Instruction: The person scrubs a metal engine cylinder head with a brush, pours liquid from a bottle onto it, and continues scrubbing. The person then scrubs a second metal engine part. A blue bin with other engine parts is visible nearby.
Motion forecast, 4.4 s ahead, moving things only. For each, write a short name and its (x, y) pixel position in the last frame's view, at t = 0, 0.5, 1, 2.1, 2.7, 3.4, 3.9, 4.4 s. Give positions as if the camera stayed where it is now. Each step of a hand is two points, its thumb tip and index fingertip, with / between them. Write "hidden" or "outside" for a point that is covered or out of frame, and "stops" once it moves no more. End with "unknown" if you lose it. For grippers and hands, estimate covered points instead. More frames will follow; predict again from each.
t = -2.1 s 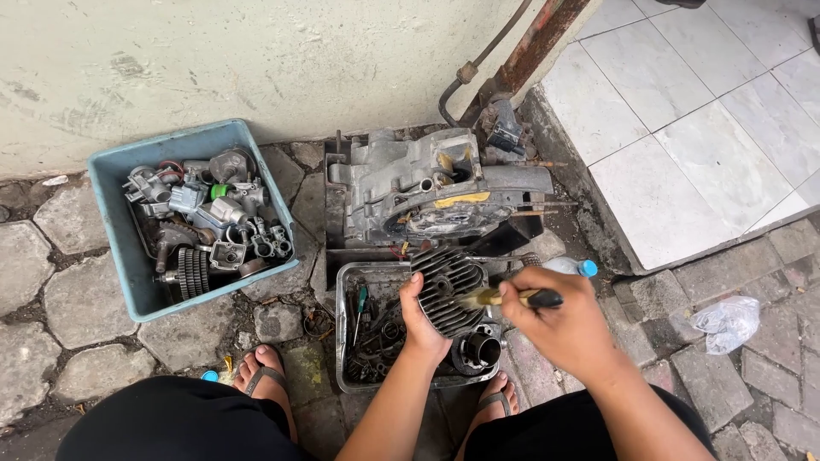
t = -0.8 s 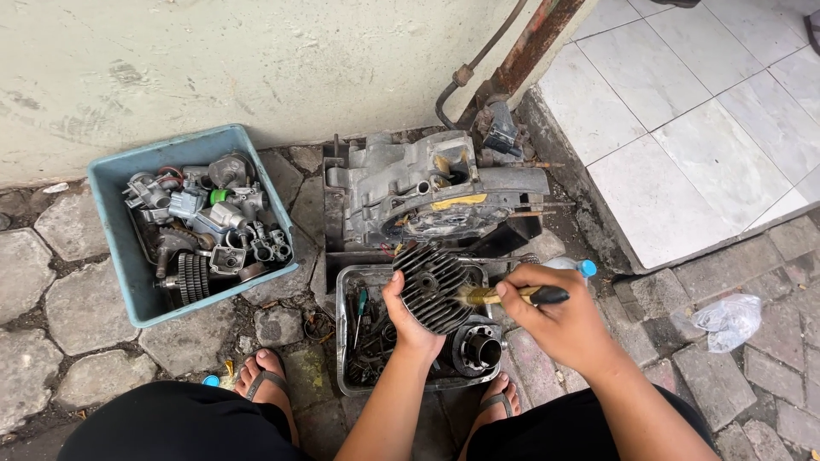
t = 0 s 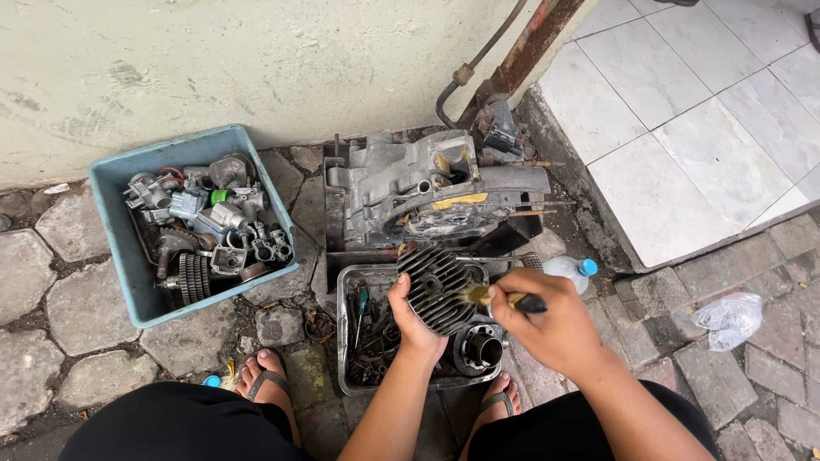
right hand: (490, 291)/(496, 311) (496, 282)/(492, 302) (499, 281)/(502, 300) (507, 285)/(502, 301) (501, 269)/(499, 288) (494, 277)/(486, 296) (487, 281)/(487, 299) (483, 292)/(482, 308)

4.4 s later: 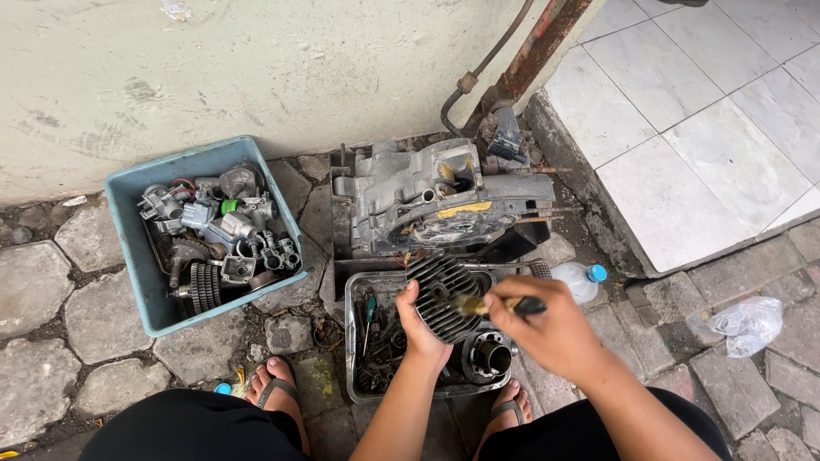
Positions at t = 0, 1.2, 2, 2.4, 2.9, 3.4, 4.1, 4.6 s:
paintbrush with black-tipped handle: (502, 305) (505, 307) (509, 303) (515, 300) (514, 297) (535, 285) (545, 278) (529, 306)
left hand: (410, 280)/(436, 264) (405, 282)/(431, 259) (414, 280)/(440, 264) (413, 281)/(440, 263) (408, 280)/(436, 261) (400, 289)/(432, 262) stops
right hand: (487, 301)/(486, 318) (487, 299)/(489, 315) (499, 298)/(496, 317) (502, 289)/(502, 307) (504, 289)/(497, 305) (524, 275)/(514, 287) (542, 267)/(533, 280) (517, 289)/(510, 309)

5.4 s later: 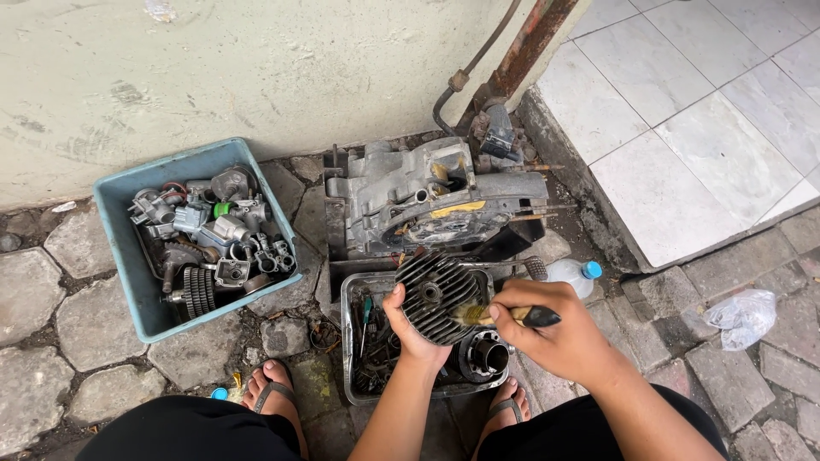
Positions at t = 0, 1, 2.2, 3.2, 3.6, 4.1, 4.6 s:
paintbrush with black-tipped handle: (505, 315) (506, 301) (526, 297) (493, 316) (474, 333) (477, 325) (481, 314)
left hand: (397, 284)/(426, 258) (396, 285)/(421, 264) (393, 287)/(420, 263) (394, 285)/(425, 275) stops
right hand: (487, 311)/(490, 325) (491, 296)/(487, 309) (517, 284)/(514, 301) (474, 319)/(475, 325) (456, 333)/(457, 341) (460, 324)/(459, 330) (464, 314)/(456, 310)

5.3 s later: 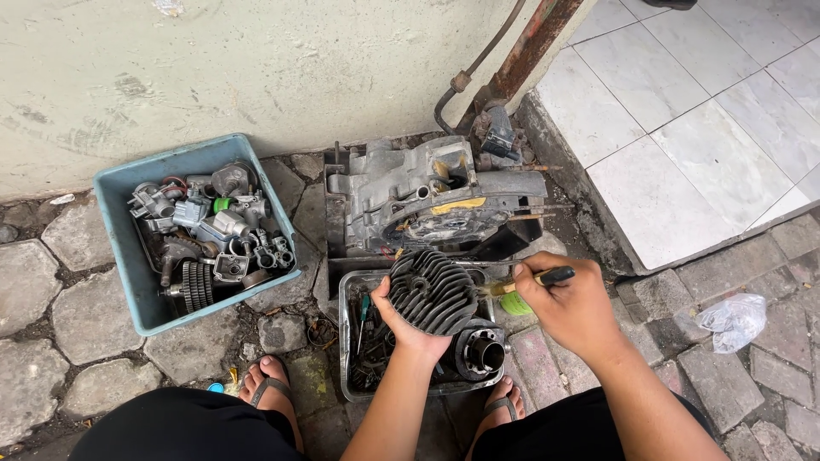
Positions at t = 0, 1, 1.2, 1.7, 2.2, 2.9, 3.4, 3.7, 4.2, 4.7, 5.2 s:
finned metal cylinder head: (432, 291) (426, 288) (425, 287) (424, 288) (426, 290) (429, 290) (435, 292) (434, 293) (438, 295) (483, 288) (480, 307)
paintbrush with black-tipped handle: (525, 282) (484, 315) (478, 317) (482, 306) (478, 318) (504, 286) (501, 310) (503, 303) (552, 264) (527, 237) (517, 262)
left hand: (386, 279)/(422, 263) (392, 277)/(424, 272) (390, 277)/(420, 270) (391, 278)/(419, 271) (393, 277)/(422, 265) (390, 281)/(423, 259) (394, 279)/(430, 264) (393, 280)/(426, 258) (386, 272)/(434, 247) (433, 267)/(493, 236) (447, 279)/(487, 268)
right hand: (520, 266)/(514, 283) (467, 318)/(466, 322) (461, 318)/(454, 320) (467, 297)/(472, 308) (456, 317)/(460, 326) (496, 274)/(496, 294) (483, 300)/(492, 318) (489, 295)/(487, 310) (548, 256)/(541, 257) (535, 228)/(528, 230) (554, 290)/(599, 258)

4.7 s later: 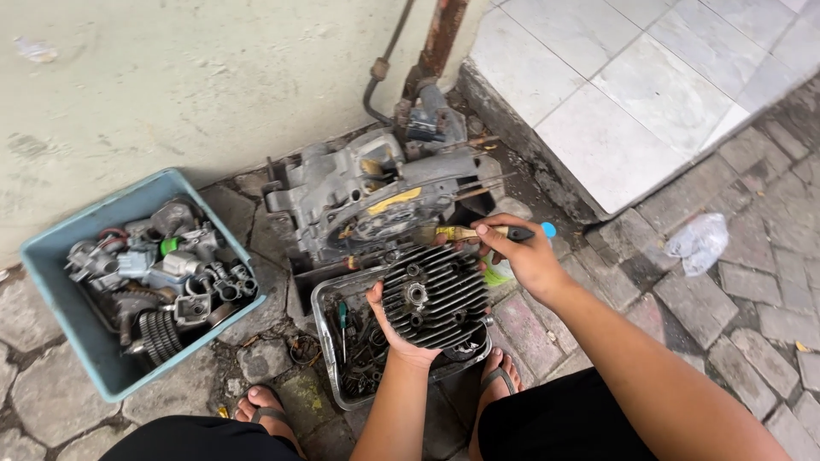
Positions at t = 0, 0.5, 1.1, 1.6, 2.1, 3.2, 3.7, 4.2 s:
finned metal cylinder head: (433, 297) (445, 310) (441, 295) (420, 292) (385, 308) (390, 306) (377, 309) (375, 306)
paintbrush with black-tipped handle: (474, 234) (418, 259) stops
plastic bottle of green liquid with blue cap: (510, 260) (510, 260) (519, 261) (591, 175) (632, 205) (593, 268) (483, 250) (503, 301)
left hand: (378, 286)/(437, 242) (405, 289)/(447, 268) (404, 281)/(442, 267) (376, 285)/(422, 267) (335, 299)/(382, 274) (347, 293)/(388, 276) (338, 300)/(381, 273) (329, 306)/(369, 272)
right hand: (478, 226)/(473, 228) (519, 278)/(559, 237) (513, 266)/(550, 231) (576, 170)/(681, 133) (754, 231)/(702, 184) (726, 249)/(777, 227) (489, 269)/(591, 148) (500, 322)/(477, 266)

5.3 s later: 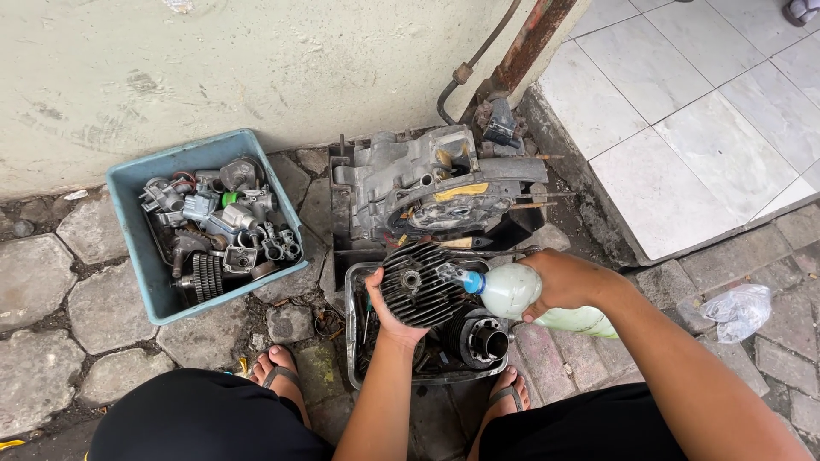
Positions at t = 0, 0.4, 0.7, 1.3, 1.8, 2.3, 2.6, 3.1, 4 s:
plastic bottle of green liquid with blue cap: (538, 298) (540, 292) (541, 289) (528, 303) (526, 301) (527, 283) (528, 296) (529, 297) (525, 306)
left hand: (376, 270)/(420, 245) (374, 271)/(417, 244) (375, 271)/(417, 247) (377, 274)/(414, 253) (380, 275)/(417, 256) (388, 276)/(422, 262) (382, 275)/(416, 257) stops
right hand: (524, 326)/(520, 288) (523, 316)/(524, 277) (518, 309)/(520, 272) (511, 330)/(512, 293) (509, 328)/(512, 293) (499, 300)/(507, 267) (506, 316)/(513, 284) (507, 320)/(515, 288) (506, 329)/(508, 301)

